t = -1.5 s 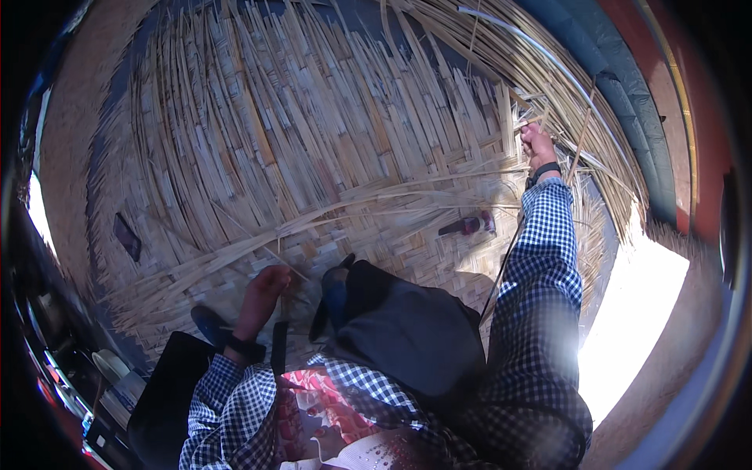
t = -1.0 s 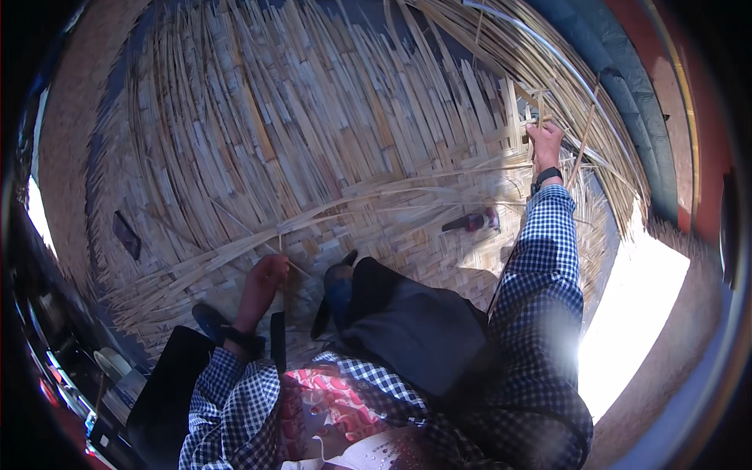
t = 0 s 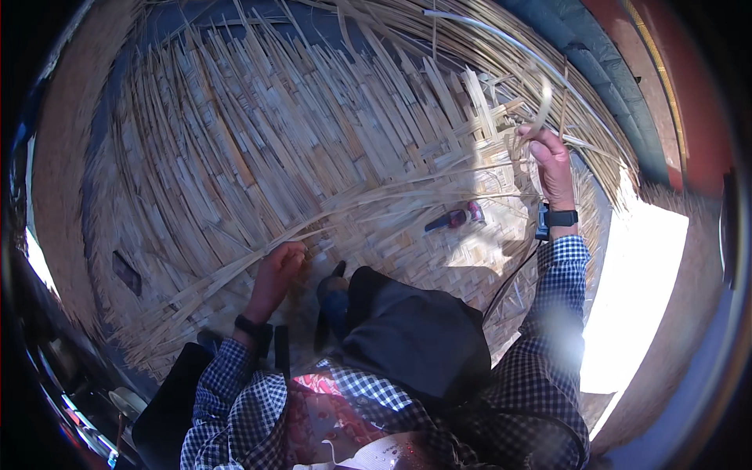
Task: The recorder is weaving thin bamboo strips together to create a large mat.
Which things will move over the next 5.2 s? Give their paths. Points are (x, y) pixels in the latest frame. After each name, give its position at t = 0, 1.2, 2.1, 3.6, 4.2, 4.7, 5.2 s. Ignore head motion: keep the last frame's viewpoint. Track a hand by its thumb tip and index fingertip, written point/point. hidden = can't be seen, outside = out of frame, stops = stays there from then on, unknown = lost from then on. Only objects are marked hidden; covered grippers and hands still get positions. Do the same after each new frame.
long bamboo strip: (341, 206) (333, 199) (311, 264) (215, 325) (244, 299) (233, 309) (144, 332)
left hand: (298, 258)/(300, 250) (262, 252)/(264, 243) (211, 310)/(211, 279) (162, 312)/(166, 315) (157, 318)/(156, 324) (134, 337)/(135, 345) (121, 346)/(122, 348)
right hand: (526, 142)/(520, 119) (444, 161)/(438, 147) (445, 212)/(437, 199) (307, 250)/(296, 244) (326, 284)/(323, 277) (328, 281)/(325, 273) (344, 268)/(337, 266)

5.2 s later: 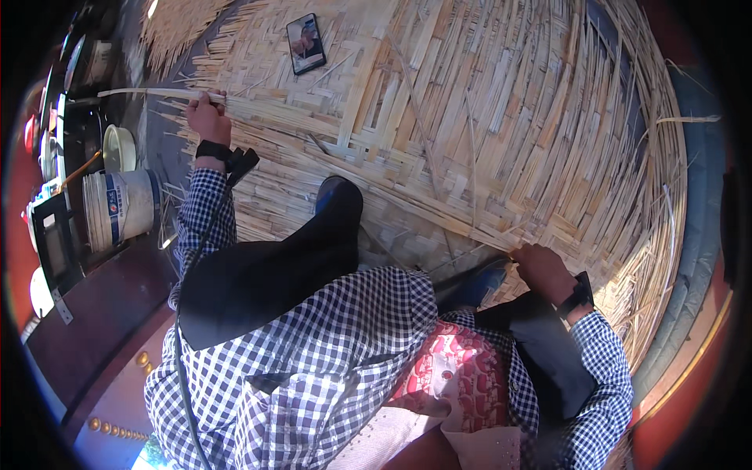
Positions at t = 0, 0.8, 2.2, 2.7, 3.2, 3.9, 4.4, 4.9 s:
bunch of wide bamboo strips: hidden hidden (410, 83) (417, 84) (454, 89) (486, 53) (434, 54) (484, 75)
wide bamboo strip: hidden (373, 71) (373, 71) (374, 83) (323, 66) (354, 72) (357, 74) (353, 65)
left hand: (202, 91)/(201, 95) (350, 113)/(354, 113) (352, 101)/(357, 99) (351, 120)/(362, 110) (342, 129)/(348, 114) (345, 124)/(348, 112) (364, 137)/(365, 123) (375, 131)/(364, 127)
right hand: (523, 266)/(518, 259) (428, 181)/(420, 171) (422, 146)/(420, 131) (426, 103)/(423, 98) (416, 145)/(414, 137) (406, 128)/(409, 120) (396, 149)/(401, 145) (402, 157)/(400, 148)

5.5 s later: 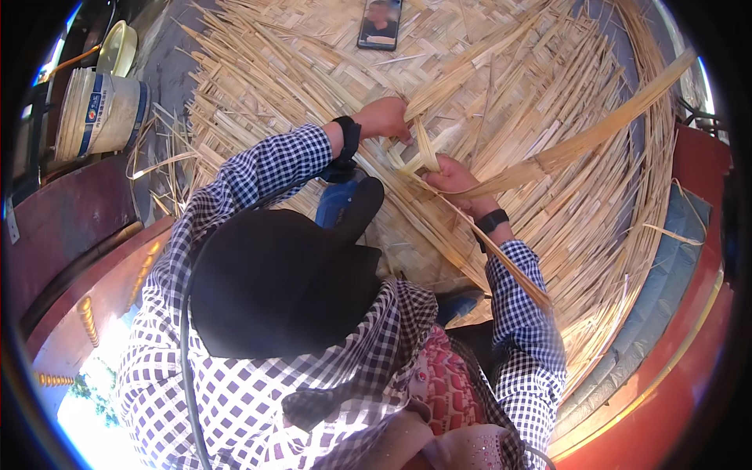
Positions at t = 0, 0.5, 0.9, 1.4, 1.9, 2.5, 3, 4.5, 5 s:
bunch of wide bamboo strips: (558, 153) (544, 113) (487, 113) (472, 117) (472, 117) hidden hidden hidden hidden
thin bamboo slivers: hidden hidden hidden hidden hidden (455, 171) (483, 192) (676, 284) (579, 357)
left hand: (409, 136)/(403, 125) (362, 120)/(367, 117) (392, 108)/(395, 105) (374, 125)/(380, 122) (371, 123)/(371, 115) (369, 126)/(369, 121) (425, 161)/(450, 153) unknown
right hand: (420, 173)/(410, 162) (452, 153)/(448, 134) (453, 165)/(449, 138) (463, 168)/(462, 150) (445, 185)/(449, 175) (461, 187)/(472, 181) (487, 221)/(492, 215) (698, 334)/(690, 311) (549, 432)/(550, 423)

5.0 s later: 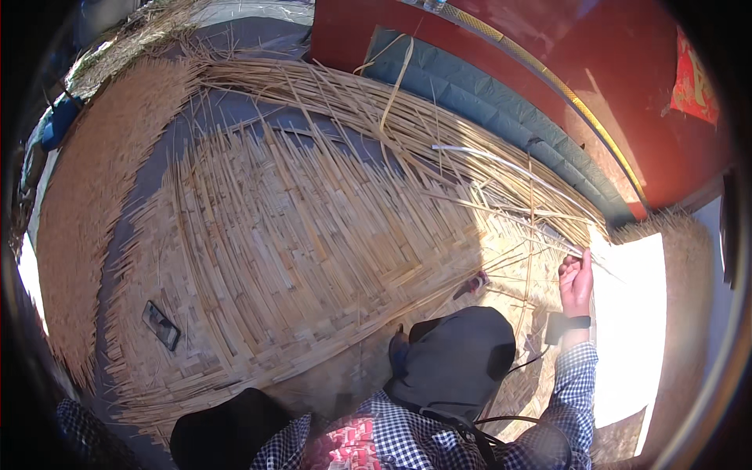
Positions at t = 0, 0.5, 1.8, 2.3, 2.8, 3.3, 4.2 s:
narrow pointed bamboo strip: hidden hidden (493, 130) (485, 145) (537, 170) (554, 186) (553, 213)
right hand: (589, 253)/(578, 253) (541, 305)/(535, 312) (484, 181)/(484, 176) (498, 186)/(500, 170) (507, 201)/(507, 203) (508, 204)/(507, 205) (502, 198)/(500, 197)

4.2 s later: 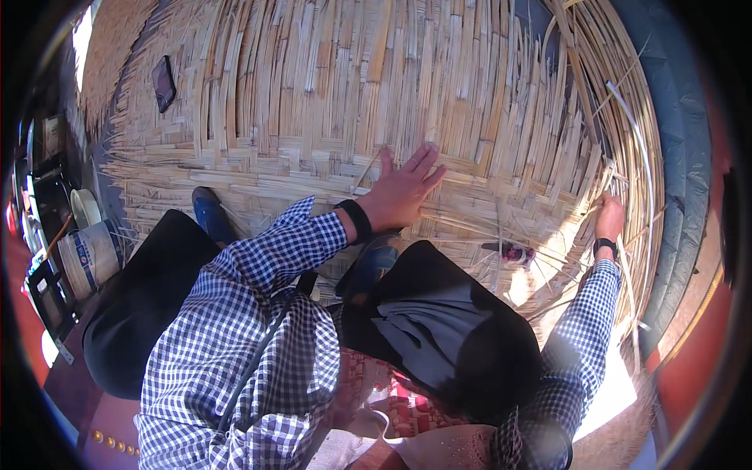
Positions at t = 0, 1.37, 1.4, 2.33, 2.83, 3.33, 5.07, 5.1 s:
long flat bamboo strip: hidden hidden hidden (295, 197) (223, 184) (168, 152) (180, 177) (180, 177)
left hand: (413, 202)/(437, 165) (118, 84)/(137, 54) (84, 96)/(99, 66) (249, 226)/(265, 211) (176, 161)/(201, 154) (154, 123)/(166, 110) (137, 52)/(150, 39) (151, 56)/(164, 44)
right hand: (604, 196)/(603, 192) (535, 262)/(537, 246) (547, 271)/(549, 254) (377, 204)/(370, 185) (402, 230)/(392, 184) unknown

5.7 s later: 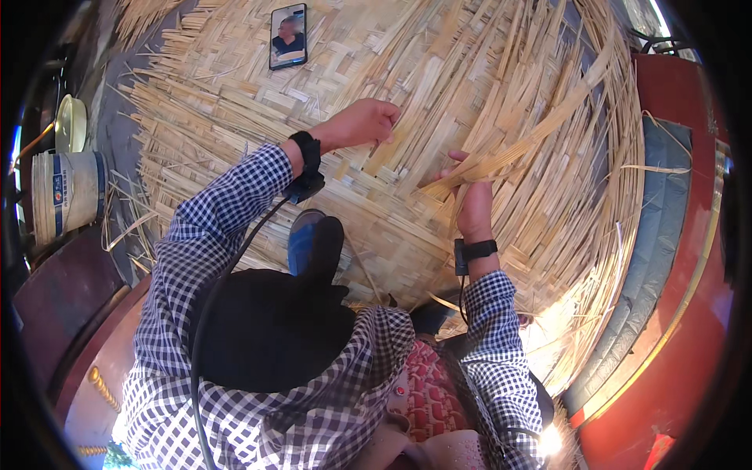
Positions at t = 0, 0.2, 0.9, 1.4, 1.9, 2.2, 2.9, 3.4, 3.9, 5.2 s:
long flat bamboo strip: (382, 194) (382, 194) (362, 180) (325, 143) (349, 169) (348, 164) (304, 130) (465, 197) (458, 196) hidden
pair of flat bamboo strips: (535, 135) (536, 122) (482, 126) hidden hidden hidden hidden hidden hidden hidden
left hand: (386, 137)/(396, 128) (412, 114)/(410, 120) (344, 139)/(341, 133) (348, 97)/(362, 91) (358, 116)/(360, 99) (351, 126)/(363, 102) (155, 78)/(154, 74) (213, 66)/(218, 49) (217, 90)/(216, 86) (330, 166)/(358, 146)
right hand: (470, 157)/(455, 150) (469, 157)/(463, 145) (451, 201)/(457, 196) (357, 162)/(357, 152) (378, 157)/(374, 153) (370, 143)/(370, 133) (470, 206)/(476, 211) (460, 195)/(463, 195) (457, 189)/(457, 192) (413, 230)/(400, 204)

